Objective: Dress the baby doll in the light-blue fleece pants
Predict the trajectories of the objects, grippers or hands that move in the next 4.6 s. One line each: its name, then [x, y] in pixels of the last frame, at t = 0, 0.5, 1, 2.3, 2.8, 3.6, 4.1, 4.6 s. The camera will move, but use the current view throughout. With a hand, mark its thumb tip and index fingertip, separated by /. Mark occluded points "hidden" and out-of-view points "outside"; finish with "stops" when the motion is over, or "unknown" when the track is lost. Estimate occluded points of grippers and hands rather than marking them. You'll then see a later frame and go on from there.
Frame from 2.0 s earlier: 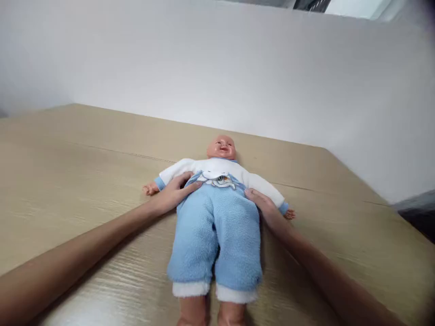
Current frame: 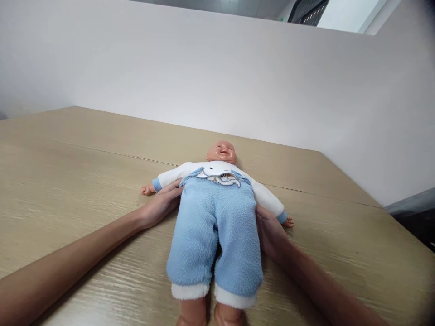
light-blue fleece pants: [217, 223] [214, 223] [215, 226] [218, 230] [216, 221] [214, 230] [212, 233] [216, 233]
left hand: [192, 188]/[198, 186] [194, 184]/[198, 183] [194, 187]/[199, 184] [182, 216]/[199, 195] [185, 198]/[188, 195] [189, 189]/[190, 188] [186, 184]/[190, 185] [197, 179]/[195, 186]

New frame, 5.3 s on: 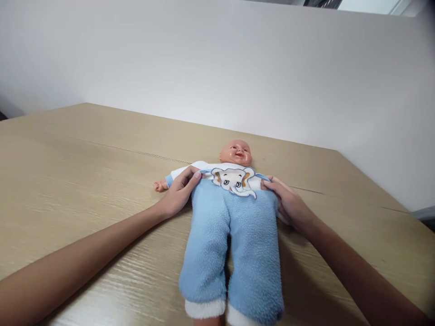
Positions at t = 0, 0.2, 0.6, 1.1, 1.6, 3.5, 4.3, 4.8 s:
left hand: [203, 172]/[201, 181] [201, 172]/[202, 177] [198, 176]/[199, 178] [199, 177]/[199, 178] [196, 180]/[196, 178] [208, 161]/[202, 167] unknown
right hand: [261, 180]/[264, 189] [263, 169]/[263, 177] [210, 161]/[209, 158] [191, 172]/[188, 173] [212, 159]/[203, 150] [226, 165]/[227, 168] [230, 162]/[230, 164] [231, 159]/[232, 162]

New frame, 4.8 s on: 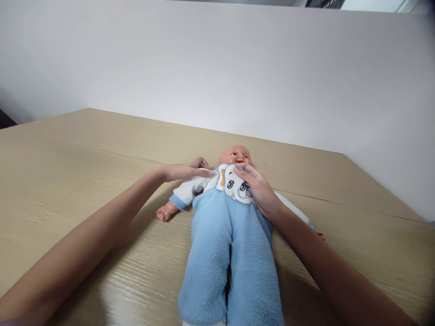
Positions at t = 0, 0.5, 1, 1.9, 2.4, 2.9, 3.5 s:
baby doll in white top: [235, 184] [237, 185] [234, 189] [234, 188] [234, 187] [234, 189] [234, 193]
left hand: [216, 175]/[209, 172] [211, 180]/[216, 174] [270, 192]/[267, 182] [294, 203]/[288, 198] [292, 199]/[282, 192] [293, 198]/[280, 189] [299, 193]/[273, 190]
right hand: [232, 168]/[233, 170] [250, 181]/[250, 180] [297, 235]/[298, 212] [280, 182]/[280, 176] [290, 192]/[273, 187] [287, 195]/[268, 193] [274, 198]/[267, 196]

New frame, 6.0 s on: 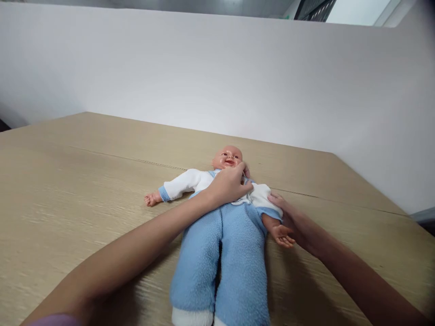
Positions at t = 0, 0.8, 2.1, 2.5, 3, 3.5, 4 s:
left hand: [248, 183]/[248, 178] [249, 184]/[248, 178] [246, 179]/[250, 176] [275, 207]/[261, 202] [270, 201]/[261, 199] [271, 209]/[270, 184] [268, 200]/[268, 186]
right hand: [269, 196]/[263, 196] [287, 216]/[287, 205] [266, 218]/[266, 225] [268, 213]/[266, 213] [280, 215]/[284, 198] [289, 215]/[296, 197] [270, 222]/[269, 203]

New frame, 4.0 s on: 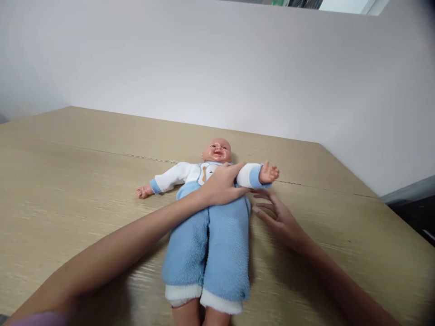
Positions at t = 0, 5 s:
baby doll in white top: [213, 180] [203, 154]
light-blue fleece pants: [210, 224] [183, 202]
left hand: [252, 187]/[252, 174] [187, 129]/[197, 132]

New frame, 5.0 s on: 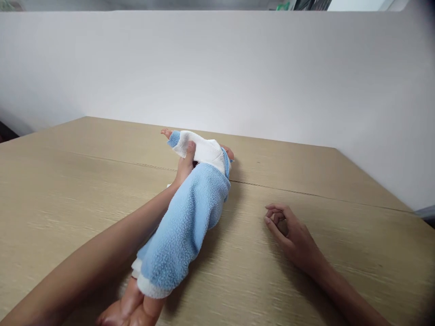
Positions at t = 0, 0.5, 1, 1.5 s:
baby doll in white top: [210, 164] [228, 176] [232, 189] [231, 187]
light-blue fleece pants: [190, 216] [210, 225] [226, 231] [228, 229]
left hand: [194, 140]/[204, 142] [242, 157]/[241, 153] [250, 182]/[245, 170] [201, 174]/[203, 182]
right hand: [267, 218]/[267, 210] [270, 214]/[269, 207] [302, 198]/[279, 196] [266, 199]/[259, 195]

